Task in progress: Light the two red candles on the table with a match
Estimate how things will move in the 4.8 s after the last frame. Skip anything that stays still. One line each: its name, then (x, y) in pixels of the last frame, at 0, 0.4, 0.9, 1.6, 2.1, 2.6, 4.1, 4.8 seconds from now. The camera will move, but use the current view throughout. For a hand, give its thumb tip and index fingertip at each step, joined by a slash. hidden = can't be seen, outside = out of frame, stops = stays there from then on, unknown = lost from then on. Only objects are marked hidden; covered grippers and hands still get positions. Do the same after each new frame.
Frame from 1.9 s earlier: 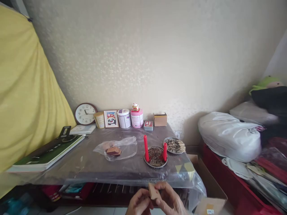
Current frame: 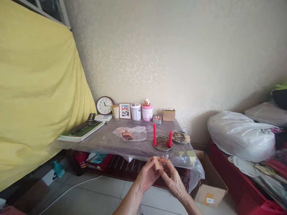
small brown matchbox: (158, 164) (159, 163) (159, 164) (159, 163) (160, 163) (160, 163) (161, 173) (160, 176)
left hand: (154, 160)/(158, 157) (155, 160)/(159, 158) (155, 160)/(160, 157) (155, 160)/(160, 156) (156, 161)/(161, 156) (157, 162)/(161, 155) (158, 167)/(166, 170) (159, 169)/(164, 175)
right hand: (160, 170)/(158, 161) (161, 170)/(159, 161) (161, 170)/(159, 159) (161, 168)/(160, 158) (161, 168)/(161, 157) (162, 169)/(161, 158) (168, 165)/(166, 166) (167, 171)/(165, 175)

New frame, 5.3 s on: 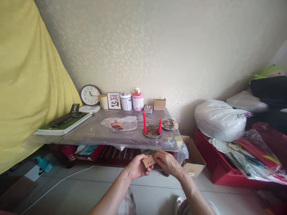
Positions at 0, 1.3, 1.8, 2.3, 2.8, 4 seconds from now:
small brown matchbox: (149, 161) (148, 160) (147, 158) (147, 158) (148, 158) (147, 155)
wooden matchstick: hidden hidden (155, 152) (156, 150) (154, 151) (144, 148)
left hand: (148, 156)/(153, 159) (148, 155)/(154, 155) (148, 153)/(153, 154) (148, 155)/(154, 152) (149, 154)/(152, 149) (149, 152)/(148, 145)
right hand: (156, 158)/(155, 162) (156, 155)/(155, 156) (159, 151)/(162, 154) (161, 148)/(163, 151) (162, 146)/(161, 146) (149, 163)/(151, 147)

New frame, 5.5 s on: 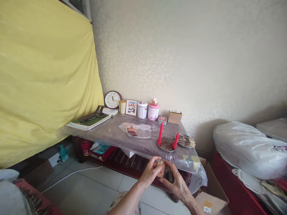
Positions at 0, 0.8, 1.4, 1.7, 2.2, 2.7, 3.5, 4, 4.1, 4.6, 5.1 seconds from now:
small brown matchbox: (161, 170) (163, 166) (165, 167) (163, 166) (164, 167) (164, 167) (165, 168) (165, 168) (165, 167) (165, 167) (162, 163)
wooden matchstick: (160, 160) hidden hidden (168, 163) (170, 164) (170, 165) (170, 165) (169, 165) (169, 165) (169, 164) (170, 161)
left hand: (163, 167)/(162, 159) (161, 163)/(162, 159) (165, 168)/(165, 162) (163, 165)/(164, 162) (165, 168)/(167, 164) (165, 168)/(165, 164) (165, 169)/(167, 166) (166, 169)/(167, 166) (166, 169)/(167, 166) (164, 167)/(164, 164) (161, 162)/(161, 160)
right hand: (162, 178)/(164, 161) (166, 173)/(166, 165) (169, 171)/(167, 164) (176, 166)/(174, 162) (177, 165)/(175, 162) (178, 165)/(175, 163) (175, 166)/(172, 164) (174, 166)/(172, 164) (174, 166)/(172, 164) (173, 166)/(171, 165) (174, 162)/(172, 162)

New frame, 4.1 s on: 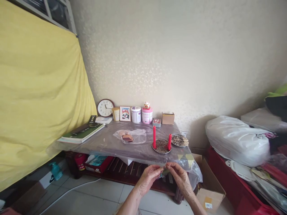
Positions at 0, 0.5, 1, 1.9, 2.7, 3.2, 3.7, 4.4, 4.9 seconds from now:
small brown matchbox: (160, 170) (160, 169) (156, 166) (157, 165) (155, 163) (155, 159) (157, 157) stops
wooden matchstick: (164, 166) (164, 166) (164, 162) (160, 162) (160, 160) (162, 156) (170, 152) (166, 153) (173, 153)
left hand: (161, 171)/(162, 168) (159, 169)/(159, 166) (155, 165)/(156, 163) (156, 164)/(157, 163) (153, 162)/(154, 160) (152, 158)/(155, 157) (154, 157)/(156, 156) (157, 157)/(159, 156) (154, 158)/(157, 156)
right hand: (169, 167)/(167, 166) (168, 167)/(166, 166) (168, 163)/(166, 163) (164, 166)/(162, 164) (164, 163)/(162, 161) (165, 160)/(163, 157) (175, 156)/(174, 155) (172, 159)/(170, 157) (178, 156)/(176, 155)

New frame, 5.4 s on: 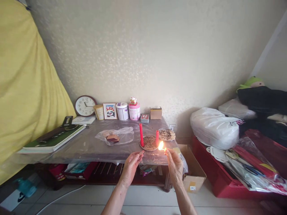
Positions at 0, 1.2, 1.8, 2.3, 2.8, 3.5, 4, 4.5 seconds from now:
wooden matchstick: (163, 149) (155, 142) (147, 132) (144, 126) (143, 125) stops
right hand: (167, 153)/(165, 152) (160, 144)/(161, 145) (151, 133)/(151, 134) (148, 128)/(148, 130) (146, 126)/(146, 128) stops

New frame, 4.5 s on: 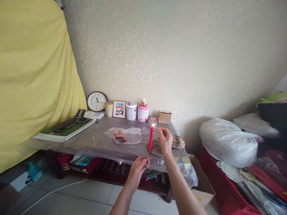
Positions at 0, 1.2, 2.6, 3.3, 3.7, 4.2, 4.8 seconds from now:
wooden matchstick: (156, 127) (156, 126) (173, 134) (172, 137) (170, 136) (172, 137) (173, 137)
right hand: (160, 128)/(159, 131) (160, 128)/(158, 129) (178, 137)/(178, 137) (176, 139)/(174, 140) stops

